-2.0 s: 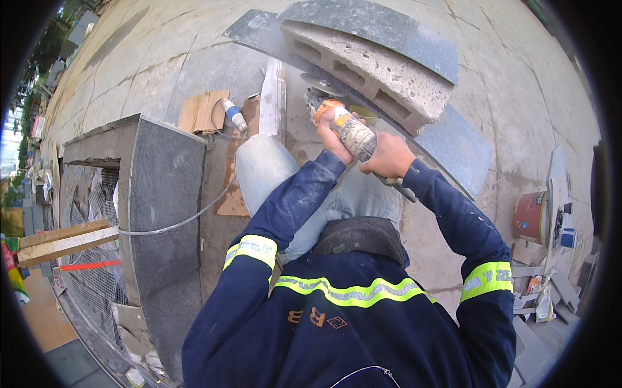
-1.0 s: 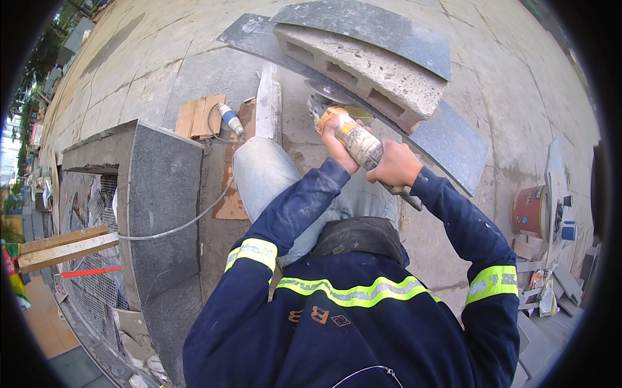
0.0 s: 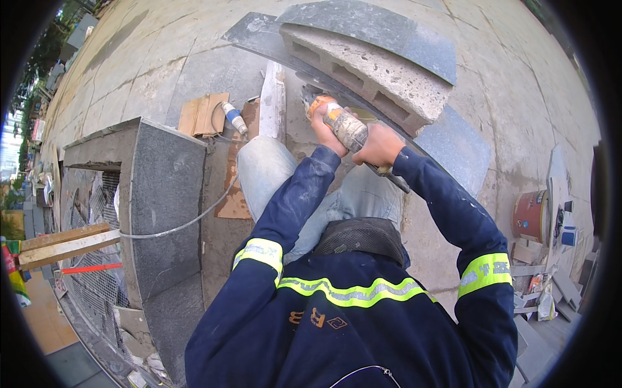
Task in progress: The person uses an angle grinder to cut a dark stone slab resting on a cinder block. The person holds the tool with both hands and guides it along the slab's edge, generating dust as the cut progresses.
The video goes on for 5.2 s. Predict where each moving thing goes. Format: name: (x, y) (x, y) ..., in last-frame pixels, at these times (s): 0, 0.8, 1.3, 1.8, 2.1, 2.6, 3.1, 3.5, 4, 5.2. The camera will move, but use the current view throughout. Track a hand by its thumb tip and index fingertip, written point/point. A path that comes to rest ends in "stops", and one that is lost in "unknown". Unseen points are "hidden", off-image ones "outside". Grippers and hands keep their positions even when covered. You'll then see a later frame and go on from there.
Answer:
orange and grey angle grinder: (339, 121) (355, 135) (357, 135) (342, 122) (341, 121) (354, 135) (362, 141) (358, 135) (343, 122) (361, 140)
left hand: (322, 104)/(340, 106) (338, 118)/(354, 119) (338, 118)/(355, 120) (324, 106)/(342, 108) (323, 105)/(340, 107) (336, 118)/(352, 119) (344, 124)/(359, 125) (338, 118)/(354, 119) (325, 106)/(344, 108) (343, 123)/(358, 123)
right hand: (358, 160)/(371, 143) (375, 179)/(388, 156) (375, 180)/(390, 159) (362, 164)/(376, 146) (359, 161)/(373, 143) (373, 178)/(387, 156) (380, 185)/(393, 163) (376, 179)/(390, 157) (363, 162)/(377, 147) (379, 184)/(394, 162)

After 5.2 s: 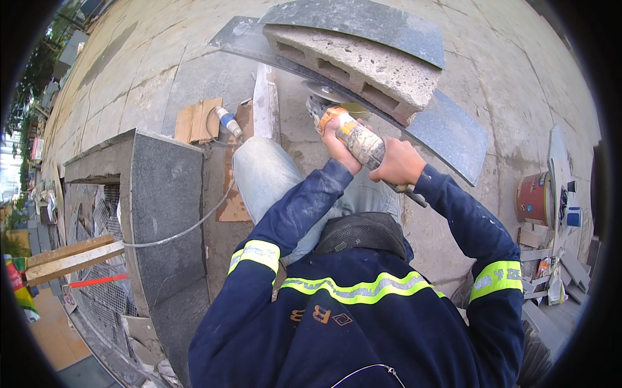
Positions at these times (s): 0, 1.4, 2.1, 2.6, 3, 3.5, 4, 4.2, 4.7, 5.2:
orange and grey angle grinder: (353, 134) (344, 126) (358, 136) (359, 137) (346, 126) (339, 121) (348, 128) (336, 136) (301, 132) (299, 127)
left hand: (334, 118)/(350, 117) (326, 112)/(343, 113) (339, 120)/(354, 120) (339, 121)/(355, 121) (327, 112)/(345, 112) (321, 106)/(342, 109) (327, 115)/(344, 114) (315, 122)/(331, 118) (286, 123)/(292, 120) (282, 113)/(281, 113)
right hand: (375, 177)/(388, 154) (368, 168)/(381, 148) (379, 180)/(392, 156) (381, 180)/(393, 156) (371, 168)/(383, 149) (363, 162)/(376, 147) (370, 169)/(381, 147) (360, 174)/(369, 150) (327, 164)/(328, 143) (363, 128)/(362, 115)

